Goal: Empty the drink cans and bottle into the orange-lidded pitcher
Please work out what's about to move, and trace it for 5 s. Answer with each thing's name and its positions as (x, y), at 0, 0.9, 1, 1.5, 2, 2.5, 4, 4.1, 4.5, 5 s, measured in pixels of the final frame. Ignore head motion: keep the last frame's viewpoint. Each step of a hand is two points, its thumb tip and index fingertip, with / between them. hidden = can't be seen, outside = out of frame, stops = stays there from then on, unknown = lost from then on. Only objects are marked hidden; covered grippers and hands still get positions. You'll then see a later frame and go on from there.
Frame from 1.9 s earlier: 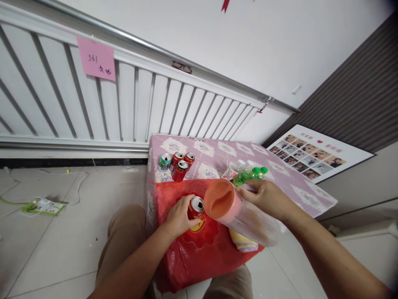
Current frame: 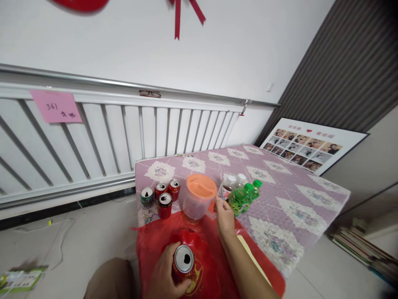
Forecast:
folded yellow towel: (250, 256) (232, 253) (229, 252) (227, 276) (193, 286) (191, 292) outside outside (202, 287) hidden
left hand: (179, 279)/(179, 245) (183, 276)/(177, 245) (183, 276)/(177, 244) (182, 280)/(175, 244) (184, 276)/(176, 248) (179, 276)/(178, 246) outside outside/(179, 278) (182, 275)/(177, 244) (180, 273)/(185, 248)
right hand: (216, 195)/(217, 208) (236, 264)/(240, 243) (235, 268)/(238, 245) (246, 283)/(248, 253) (207, 288)/(210, 253) (201, 292)/(198, 257) unknown

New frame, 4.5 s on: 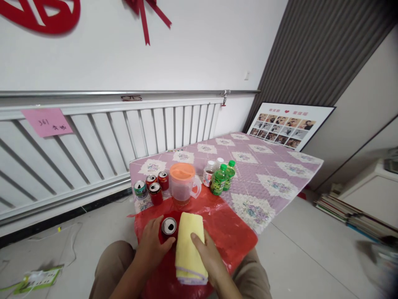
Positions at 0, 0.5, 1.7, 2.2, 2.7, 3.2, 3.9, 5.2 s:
folded yellow towel: (190, 248) hidden (186, 254) (189, 259) (187, 261) (187, 256) (187, 259) (189, 262)
left hand: (169, 236)/(164, 217) (168, 235)/(171, 218) (167, 241)/(173, 218) (171, 242)/(168, 217) (166, 239)/(171, 220) (169, 238)/(168, 220) (162, 242)/(170, 216) (165, 241)/(169, 215)

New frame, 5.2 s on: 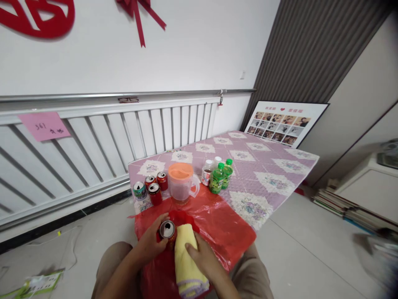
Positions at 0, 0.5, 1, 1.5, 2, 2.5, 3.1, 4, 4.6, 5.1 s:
folded yellow towel: (188, 259) (188, 253) (187, 247) (189, 254) (188, 258) (188, 258) (188, 254) (189, 247) (189, 247) (189, 255)
right hand: (187, 243)/(185, 230) (187, 237)/(185, 223) (187, 233)/(187, 218) (188, 238)/(187, 224) (187, 241)/(185, 228) (187, 240)/(185, 228) (187, 238)/(185, 225) (189, 233)/(188, 218) (188, 233)/(188, 218) (188, 238)/(186, 225)

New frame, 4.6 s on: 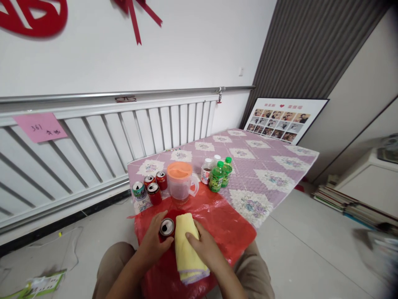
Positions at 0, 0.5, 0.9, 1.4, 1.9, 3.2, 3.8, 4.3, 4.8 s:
folded yellow towel: (189, 247) (189, 254) (188, 253) (187, 248) (187, 242) (182, 264) stops
right hand: (187, 232)/(187, 218) (188, 238)/(186, 224) (187, 237)/(186, 223) (187, 233)/(186, 220) (187, 228)/(187, 214) (183, 249)/(185, 232) (185, 246)/(186, 228) stops

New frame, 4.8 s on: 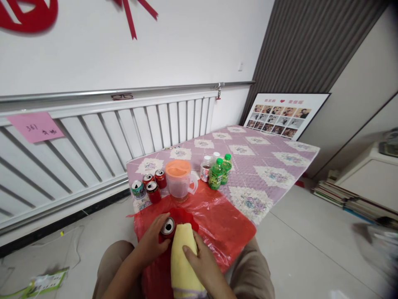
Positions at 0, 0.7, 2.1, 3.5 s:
red drink can: (167, 228) (167, 228) (167, 231) (245, 193)
folded yellow towel: (185, 261) (212, 237) (208, 236) (215, 230)
right hand: (186, 245)/(187, 228) (213, 224)/(213, 213) (205, 233)/(207, 214) (239, 198)/(245, 193)

